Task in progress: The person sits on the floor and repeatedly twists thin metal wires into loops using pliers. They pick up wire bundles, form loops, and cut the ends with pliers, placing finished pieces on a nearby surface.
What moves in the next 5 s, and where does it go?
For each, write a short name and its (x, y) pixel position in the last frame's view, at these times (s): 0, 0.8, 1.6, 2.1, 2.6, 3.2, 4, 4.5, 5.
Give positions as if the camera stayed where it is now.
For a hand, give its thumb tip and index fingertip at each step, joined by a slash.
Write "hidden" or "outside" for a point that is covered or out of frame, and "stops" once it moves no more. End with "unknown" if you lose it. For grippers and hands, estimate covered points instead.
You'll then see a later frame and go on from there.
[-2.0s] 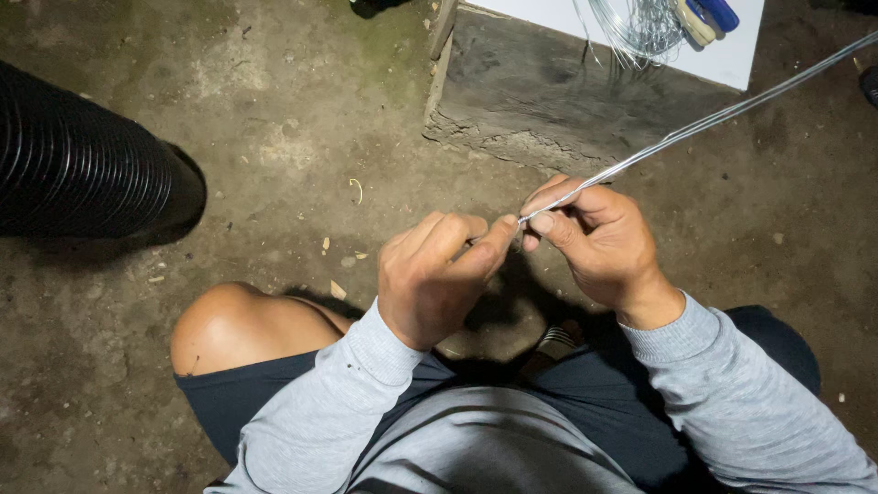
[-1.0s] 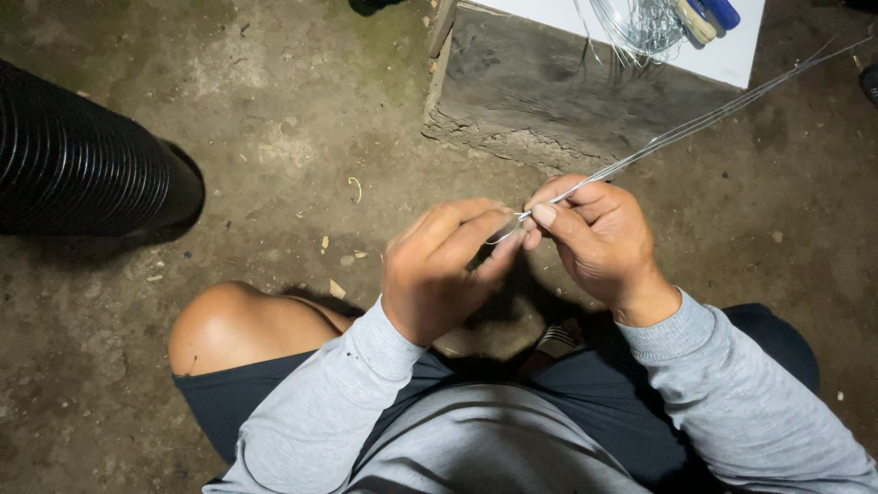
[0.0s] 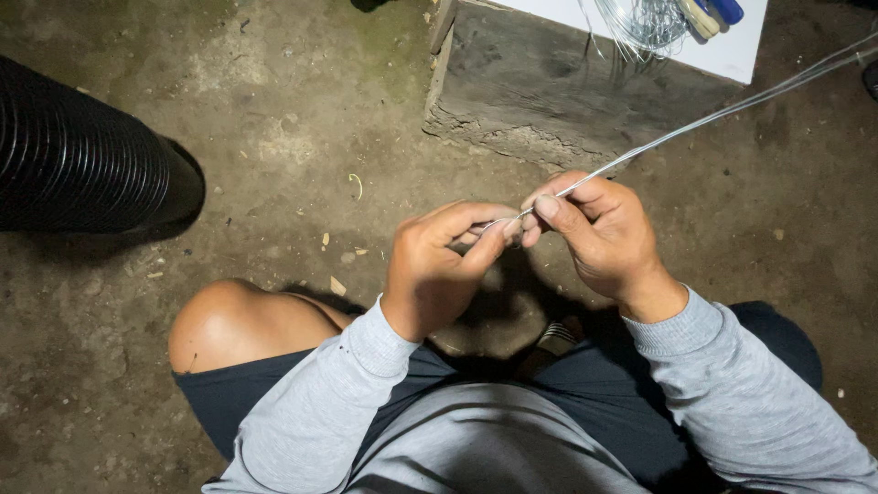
twisted wire piece with looped end: (665, 139) (633, 130) (610, 122) (601, 121) (613, 118) (623, 110) (622, 114) (627, 131) (644, 126)
left hand: (501, 232)/(507, 221) (507, 225)/(515, 232) (512, 223)/(531, 241) (515, 227)/(527, 242) (515, 230)/(518, 230) (505, 219)/(505, 211) (500, 216)/(499, 208) (472, 189)/(483, 184) (478, 193)/(489, 210)
right hand: (545, 205)/(532, 209) (530, 213)/(524, 215) (541, 198)/(538, 217) (539, 201)/(535, 216) (549, 182)/(541, 191) (544, 179)/(528, 182) (604, 132)/(581, 134) (610, 137)/(591, 146) (613, 138)/(597, 155)

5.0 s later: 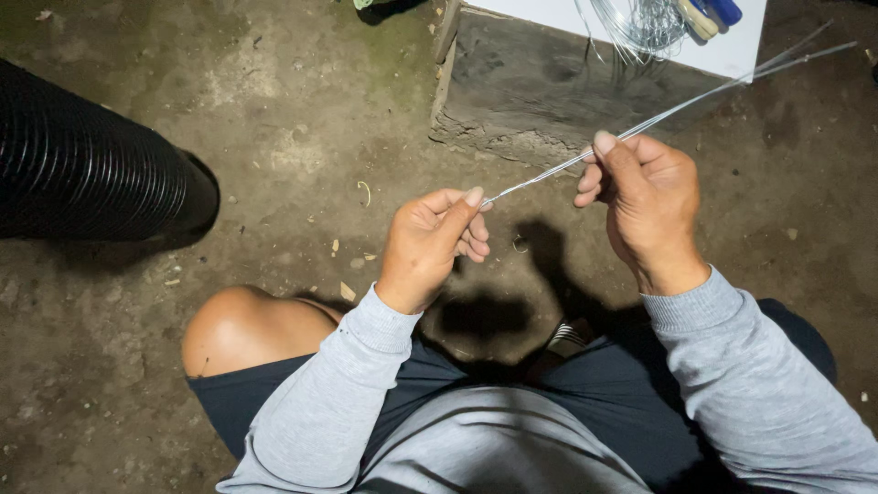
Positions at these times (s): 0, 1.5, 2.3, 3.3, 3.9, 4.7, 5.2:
twisted wire piece with looped end: (638, 129) (598, 142) (527, 92) outside outside hidden hidden
bundle of wires with looped ends: (653, 27) (653, 27) (653, 27) (653, 27) outside outside outside
left hand: (475, 197)/(487, 213) (490, 223)/(506, 236) (498, 228)/(501, 208) (484, 241)/(489, 219) (481, 239)/(483, 223) (489, 245)/(495, 235) (495, 254)/(497, 239)
right hand: (605, 140)/(591, 158) (584, 140)/(586, 169) (527, 168)/(515, 169) outside (621, 20)/(647, 17) (550, 17)/(566, 4) (547, 13)/(558, 11)

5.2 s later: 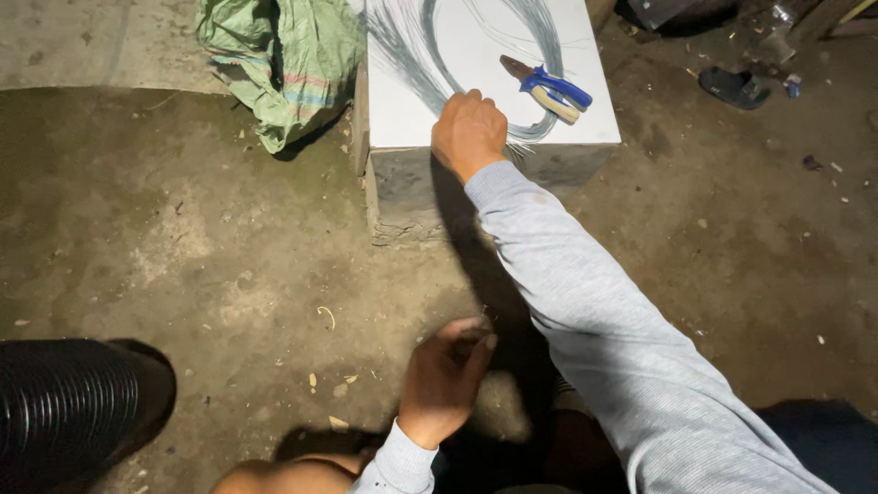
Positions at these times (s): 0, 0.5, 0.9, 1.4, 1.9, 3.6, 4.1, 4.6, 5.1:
blue and cream handled pliers: (543, 86) (543, 86) (539, 93) (588, 100) (585, 102) (591, 116) stops
bundle of wires with looped ends: (418, 75) (450, 122) stops
large curved bundle of wires: (551, 60) (551, 60) (551, 60) (551, 60) (551, 60) (654, 44) (629, 296) (416, 317) (409, 326)
left hand: (489, 345)/(484, 328) (494, 341)/(489, 323) (492, 342)/(484, 321) (489, 340)/(485, 317) (498, 340)/(487, 322) (494, 336)/(483, 318) (443, 313)/(427, 292) (398, 289)/(405, 266) (372, 284)/(395, 273)
right hand: (451, 117)/(458, 113) (489, 82)/(512, 67) (532, 116)/(554, 80) (577, 117)/(607, 93) (570, 121)/(602, 101) outside (628, 111)/(592, 120) (434, 299)/(420, 310) (418, 317)/(415, 332)

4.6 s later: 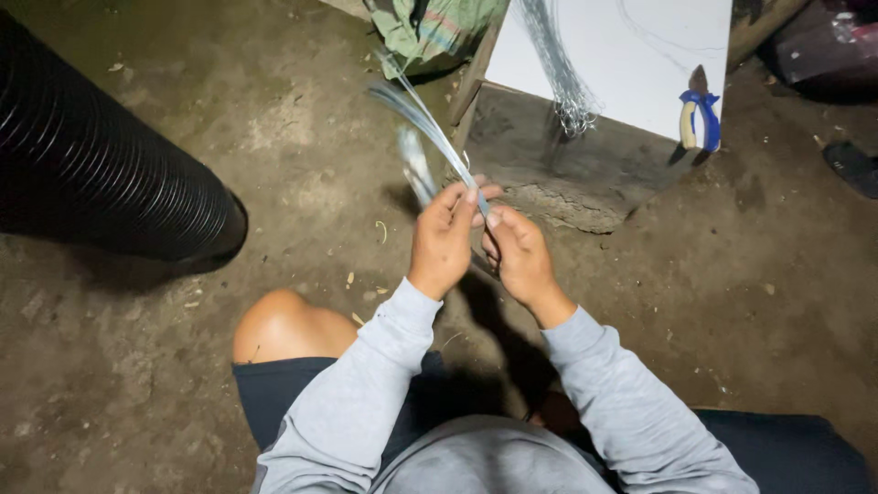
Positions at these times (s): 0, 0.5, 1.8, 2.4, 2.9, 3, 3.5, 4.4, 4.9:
large curved bundle of wires: (480, 206) (467, 220) (470, 234) (478, 221) (477, 222) (479, 223) (485, 231) (424, 186) (463, 203)
thin bunch of wire strands: hidden hidden hidden (497, 216) (501, 216) (504, 217) (506, 220) (709, 117) (635, 104)
left hand: (469, 194)/(480, 184) (447, 187)/(467, 191) (440, 191)/(454, 186) (452, 193)/(451, 188) (466, 197)/(460, 190) (468, 197)/(461, 189) (466, 198)/(464, 198) (386, 157)/(384, 155) (441, 180)/(434, 167)
right hand: (494, 219)/(477, 226) (473, 233)/(464, 248) (503, 249)/(469, 243) (514, 228)/(504, 209) (510, 225)/(514, 217) (511, 224)/(513, 217) (512, 225)/(508, 231) (706, 140)/(688, 149) (649, 115)/(631, 132)

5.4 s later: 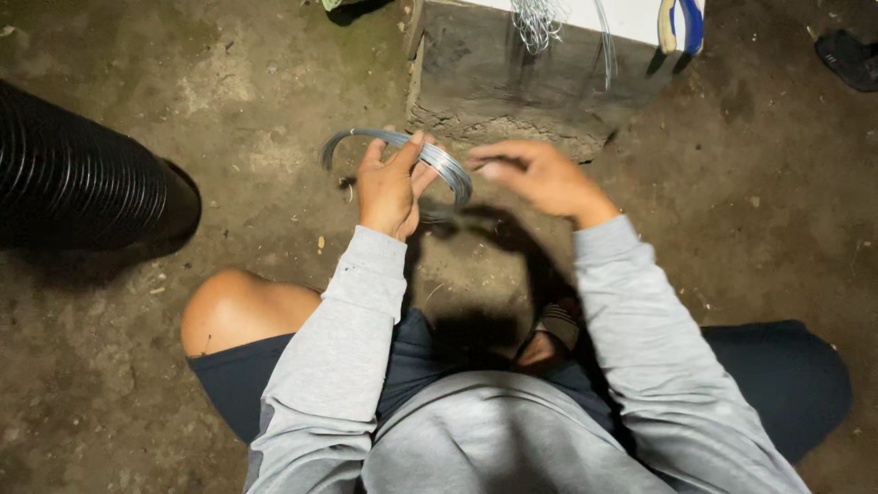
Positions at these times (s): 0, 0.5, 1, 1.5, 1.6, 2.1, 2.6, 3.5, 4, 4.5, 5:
large curved bundle of wires: (439, 161) (452, 157) (433, 174) (423, 179) (422, 182) (375, 181) (402, 207) (386, 217) (402, 248) stops
single thin wire strand: hidden hidden hidden (444, 163) (446, 166) (471, 178) (522, 137) (487, 237) (485, 279) (413, 116) (457, 142)
left hand: (415, 137)/(395, 127) (426, 144)/(420, 142) (419, 152)/(404, 141) (417, 162)/(408, 151) (415, 163)/(409, 153) (334, 153)/(332, 145) (331, 151)/(354, 144) (327, 125)/(325, 102) (355, 124)/(367, 114) (404, 139)/(406, 131) (448, 160)/(444, 150)
right hand: (494, 163)/(484, 153) (480, 164)/(473, 167) (461, 181)/(462, 178) (459, 174)/(461, 176) (458, 174)/(460, 177) (489, 187)/(487, 189) (540, 140)/(545, 141) (490, 139)/(485, 110) (458, 185)/(462, 194) (436, 218)/(435, 206) (466, 148)/(468, 122)

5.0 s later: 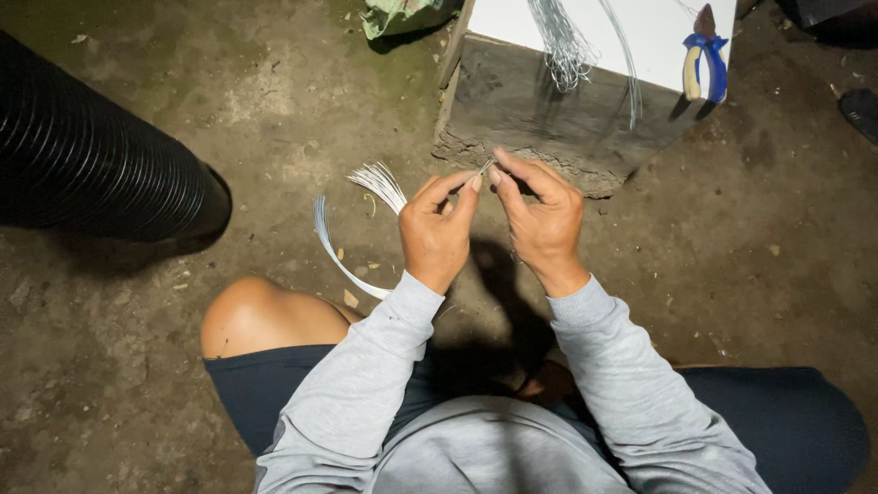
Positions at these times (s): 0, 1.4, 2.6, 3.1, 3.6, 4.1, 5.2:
single thin wire strand: (486, 167) (537, 275) (529, 209) (527, 225) (523, 226) (525, 233) (556, 234)
left hand: (475, 184)/(472, 174) (380, 148)/(384, 148) (336, 133)/(311, 123) (522, 223)/(522, 211) (515, 220)/(515, 216) (518, 231)/(519, 230) (550, 238)/(549, 232)
right hand: (494, 174)/(497, 150) (436, 236)/(436, 228) (548, 216)/(546, 217) (534, 228)/(533, 230) (540, 232)/(528, 233) (537, 236)/(533, 240) (567, 243)/(555, 247)

